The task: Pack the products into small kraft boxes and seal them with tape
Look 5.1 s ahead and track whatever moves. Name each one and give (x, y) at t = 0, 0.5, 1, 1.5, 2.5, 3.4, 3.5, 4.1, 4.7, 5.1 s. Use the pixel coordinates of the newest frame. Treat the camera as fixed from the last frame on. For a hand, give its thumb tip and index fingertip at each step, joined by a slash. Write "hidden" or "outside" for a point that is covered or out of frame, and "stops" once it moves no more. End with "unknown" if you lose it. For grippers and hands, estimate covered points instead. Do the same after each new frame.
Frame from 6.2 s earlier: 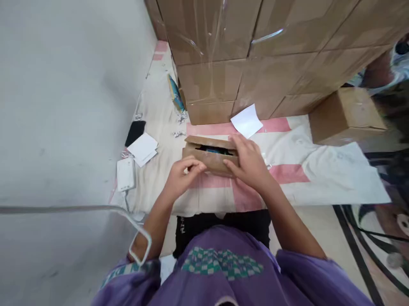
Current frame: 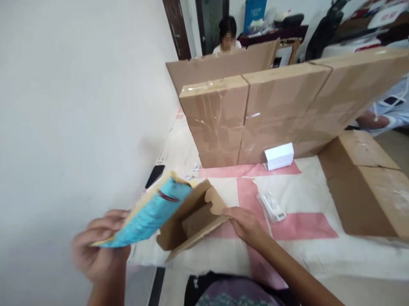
small kraft box: (194, 221) (227, 231) (222, 218) (211, 225) (212, 215) (210, 214) stops
blue snack pouch: hidden (232, 239) (229, 233) (216, 217) (216, 217) (216, 217) (216, 217) (216, 217) (216, 217) hidden
right hand: (232, 217)/(221, 215) (272, 257)/(260, 253) (266, 252)/(259, 252) (237, 262)/(228, 230) (237, 217)/(249, 194) (279, 209)/(279, 215) (278, 210)/(277, 215) (289, 240)/(301, 254) (270, 249)/(284, 265) (221, 215)/(218, 190)

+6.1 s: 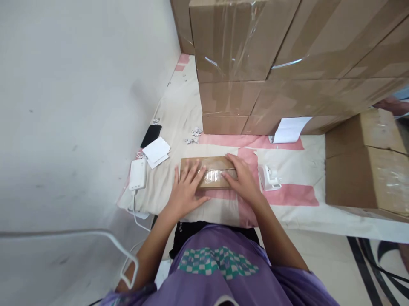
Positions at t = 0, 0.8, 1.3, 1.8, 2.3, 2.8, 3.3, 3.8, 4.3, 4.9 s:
white label sheet: (289, 130) (294, 133) (284, 148) (268, 140) (268, 143) (267, 142) (267, 143) (266, 144) (266, 147) (260, 146)
left hand: (209, 195)/(205, 166) (215, 213)/(217, 200) (211, 216)/(213, 206) (212, 215)/(214, 205) stops
right hand: (226, 171)/(228, 154) (307, 131)/(307, 132) (288, 156)/(286, 156) (268, 146)/(262, 139) (268, 145)/(270, 141) (271, 143)/(273, 145) (277, 148)/(273, 144) (276, 148)/(273, 148) (278, 146)/(277, 146) (267, 174)/(265, 176)

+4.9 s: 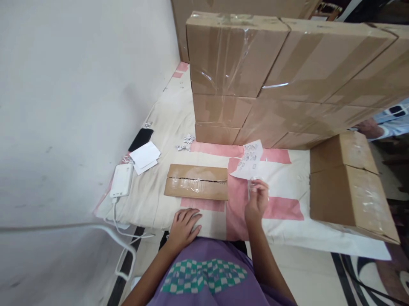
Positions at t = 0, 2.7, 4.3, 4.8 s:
taller kraft box: hidden hidden (207, 87) (186, 81)
white label sheet: (249, 161) (255, 163) (190, 132) (188, 131)
yellow snack box: hidden hidden (194, 101) (168, 77)
left hand: (198, 224)/(201, 217) (237, 180)/(250, 167) (187, 140)/(187, 136) (183, 136)/(186, 135)
right hand: (255, 188)/(253, 189) (363, 258)/outside (191, 95)/(199, 88) (168, 80)/(176, 67)

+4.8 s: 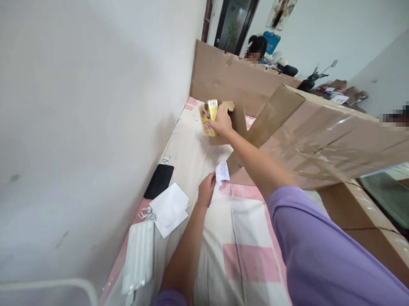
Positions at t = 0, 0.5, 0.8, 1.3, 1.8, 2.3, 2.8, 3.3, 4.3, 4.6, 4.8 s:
taller kraft box: (229, 124) outside outside outside outside outside outside outside outside outside outside
white label sheet: (222, 173) (226, 197) (229, 215) (224, 205) (230, 215) (235, 203) (241, 206) stops
yellow snack box: (209, 117) (338, 251) outside outside outside outside outside outside outside outside outside
right hand: (211, 120)/(219, 110) outside/(386, 255) outside outside outside outside outside outside outside outside outside

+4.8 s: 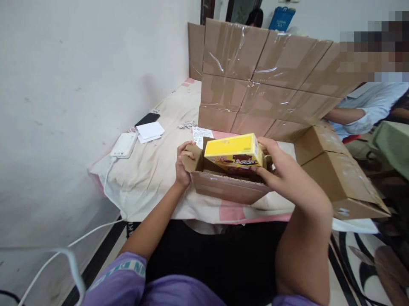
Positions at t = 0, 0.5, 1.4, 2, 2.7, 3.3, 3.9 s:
taller kraft box: (227, 181) (233, 174) (248, 179) (249, 182) (227, 153) (219, 150) (219, 150)
yellow snack box: (234, 154) (231, 162) (245, 174) hidden hidden hidden hidden
left hand: (177, 156)/(194, 160) (187, 163)/(203, 163) (220, 176)/(223, 158) (231, 184)/(236, 175) (217, 160)/(221, 146) (263, 176)/(267, 158) (261, 175)/(258, 151)
right hand: (256, 166)/(249, 140) (244, 165)/(235, 161) (288, 177)/(276, 164) (263, 177)/(258, 168) (279, 150)/(269, 156) (269, 153)/(261, 160) (272, 156)/(269, 162)

